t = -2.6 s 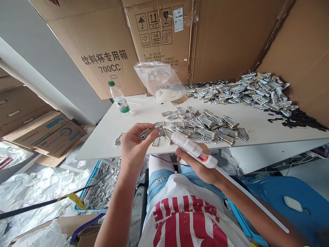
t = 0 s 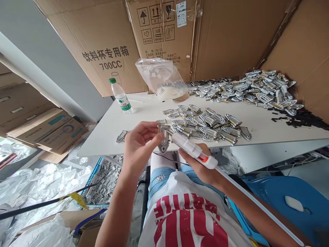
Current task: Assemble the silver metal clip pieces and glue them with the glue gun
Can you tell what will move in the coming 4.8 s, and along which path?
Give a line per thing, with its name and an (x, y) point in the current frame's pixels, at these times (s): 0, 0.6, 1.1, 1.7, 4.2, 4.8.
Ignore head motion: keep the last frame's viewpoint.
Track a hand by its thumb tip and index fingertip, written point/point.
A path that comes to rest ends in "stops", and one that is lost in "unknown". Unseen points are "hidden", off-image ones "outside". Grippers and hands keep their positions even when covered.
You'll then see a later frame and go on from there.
white hot glue gun: (193, 150) (194, 150) (192, 148) (192, 145) (188, 146) (201, 146)
silver metal clip piece: (163, 139) (164, 140) (163, 137) (162, 135) (160, 133) (157, 132)
left hand: (164, 133)/(162, 126) (164, 134)/(161, 126) (166, 134)/(161, 126) (164, 133)/(161, 124) (162, 131)/(158, 122) (157, 128)/(155, 119)
right hand: (178, 149)/(193, 161) (179, 148)/(193, 161) (177, 147)/(183, 159) (178, 146)/(182, 156) (175, 148)/(180, 158) (181, 145)/(189, 156)

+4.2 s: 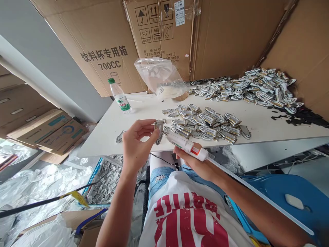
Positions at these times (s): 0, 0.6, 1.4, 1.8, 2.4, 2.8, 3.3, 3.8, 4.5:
white hot glue gun: (187, 145) (200, 145) (198, 144) (196, 144) (195, 144) stops
silver metal clip piece: (158, 132) (155, 132) (128, 129) (134, 132) (138, 133) (138, 132) hidden hidden hidden
silver metal clip piece: hidden hidden (156, 138) (156, 138) (156, 138) (156, 138) (156, 138) (155, 136) (155, 131)
left hand: (160, 131)/(156, 121) (155, 128)/(154, 119) (133, 129)/(131, 123) (137, 133)/(135, 129) (139, 135)/(137, 131) (139, 135)/(138, 131) (151, 131)/(148, 130) (157, 139)/(153, 130) (164, 130)/(159, 130)
right hand: (174, 148)/(180, 158) (180, 145)/(188, 155) (179, 144)/(186, 155) (178, 145)/(185, 156) (177, 146)/(184, 157) (177, 146)/(184, 157) (177, 146)/(184, 156) (177, 145)/(183, 155) (177, 144)/(174, 153)

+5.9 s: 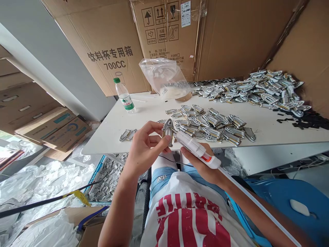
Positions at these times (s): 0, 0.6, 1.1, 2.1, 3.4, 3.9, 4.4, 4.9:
silver metal clip piece: (168, 132) (170, 132) (169, 131) (168, 132) (171, 128) (172, 127) (169, 126) (159, 125)
left hand: (173, 135)/(165, 131) (173, 136)/(166, 132) (173, 136)/(166, 132) (170, 137)/(166, 132) (168, 135)/(169, 130) (168, 134)/(170, 129) (167, 134)/(168, 127) (159, 128)/(156, 124)

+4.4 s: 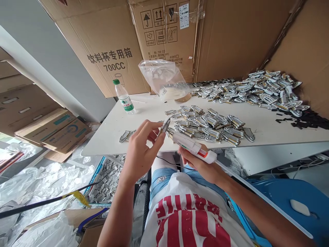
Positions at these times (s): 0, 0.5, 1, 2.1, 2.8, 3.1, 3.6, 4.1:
silver metal clip piece: (164, 128) (157, 127) (157, 127) (153, 130) (163, 133) (165, 134) (167, 136) (167, 136)
left hand: (166, 134)/(167, 128) (158, 129)/(155, 125) (161, 131)/(155, 123) (158, 130)/(159, 125) (164, 132)/(160, 120) (166, 134)/(164, 123) stops

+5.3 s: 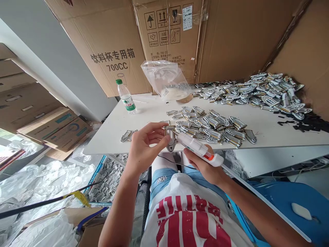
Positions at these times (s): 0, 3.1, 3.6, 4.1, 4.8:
silver metal clip piece: (171, 138) (168, 130) (167, 130) (165, 129) (124, 128)
left hand: (172, 137)/(170, 127) (168, 135)/(170, 125) (168, 135)/(169, 124) (163, 132)/(165, 121) (123, 125)/(123, 118)

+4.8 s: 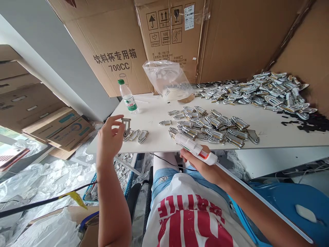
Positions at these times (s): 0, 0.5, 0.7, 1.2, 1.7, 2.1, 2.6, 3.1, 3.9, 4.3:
white hot glue gun: (195, 149) (195, 149) (195, 148) (195, 148) (195, 148) (195, 148) (195, 148) (202, 142) (205, 140) (207, 135)
silver metal clip piece: (126, 128) (135, 129) (136, 128) (139, 131) (143, 133) (143, 133) (143, 133) (143, 134) stops
silver metal clip piece: (174, 132) (174, 132) (174, 132) (174, 132) (174, 132) (174, 132) (174, 132) (174, 132) (175, 135) (185, 138)
left hand: (125, 125)/(125, 117) (133, 127)/(137, 122) (140, 127)/(138, 122) (143, 133)/(142, 126) (145, 135)/(145, 130) (146, 134)/(146, 130) (146, 136)/(144, 129) (167, 137)/(164, 125) (179, 139)/(174, 128) (189, 149)/(186, 130)
right hand: (180, 150)/(187, 162) (180, 150)/(186, 161) (180, 150)/(185, 161) (180, 150)/(185, 161) (180, 150)/(185, 161) (180, 150)/(185, 161) (180, 149)/(186, 161) (187, 141)/(188, 152) (188, 138)/(191, 150) (190, 137)/(191, 139)

